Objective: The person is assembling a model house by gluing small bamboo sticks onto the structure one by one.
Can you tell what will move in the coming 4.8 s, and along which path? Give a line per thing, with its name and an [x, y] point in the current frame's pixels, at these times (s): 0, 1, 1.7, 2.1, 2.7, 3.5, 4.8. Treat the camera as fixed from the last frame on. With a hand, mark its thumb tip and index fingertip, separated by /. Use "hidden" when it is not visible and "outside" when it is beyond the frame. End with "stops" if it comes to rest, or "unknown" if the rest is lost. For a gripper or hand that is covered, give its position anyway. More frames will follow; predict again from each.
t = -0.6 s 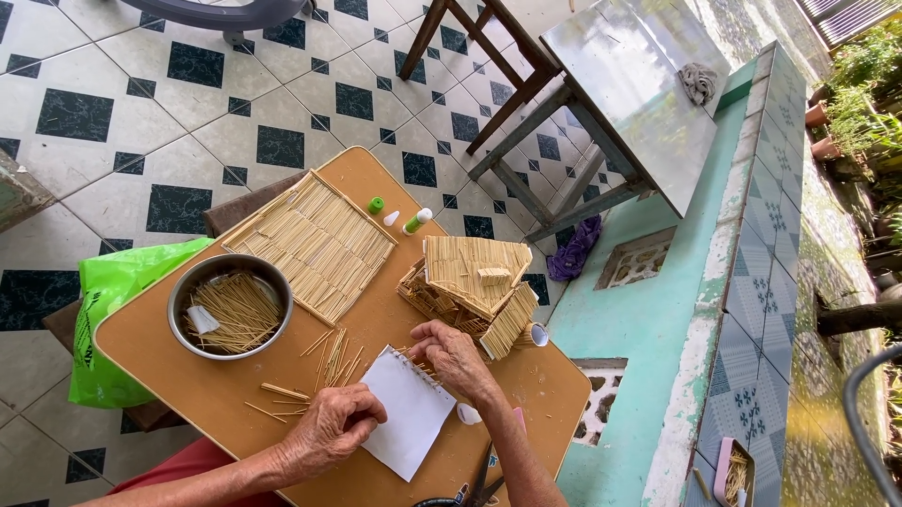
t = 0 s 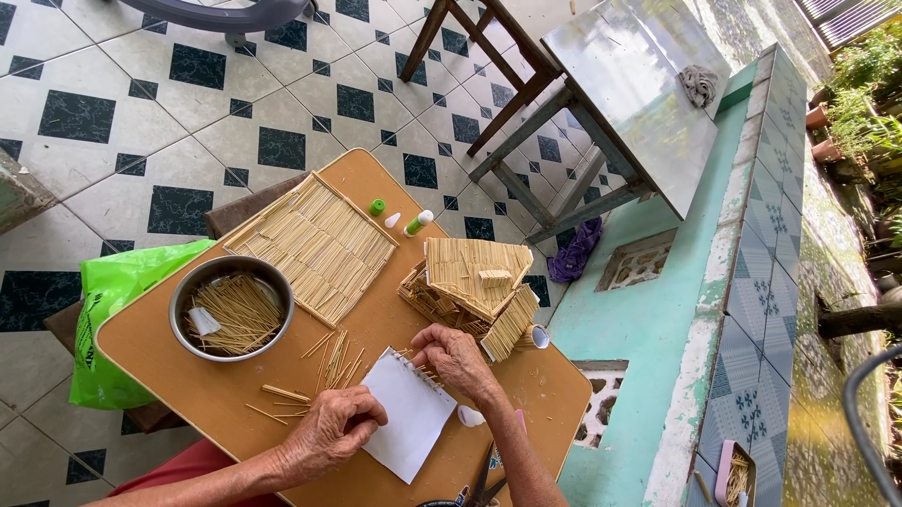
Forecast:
small bamboo stick: [410, 353] [418, 366] [420, 368] stops
right hand: [437, 354]/[413, 350] [427, 358]/[419, 370] [431, 362]/[417, 369] [429, 359]/[429, 373] stops

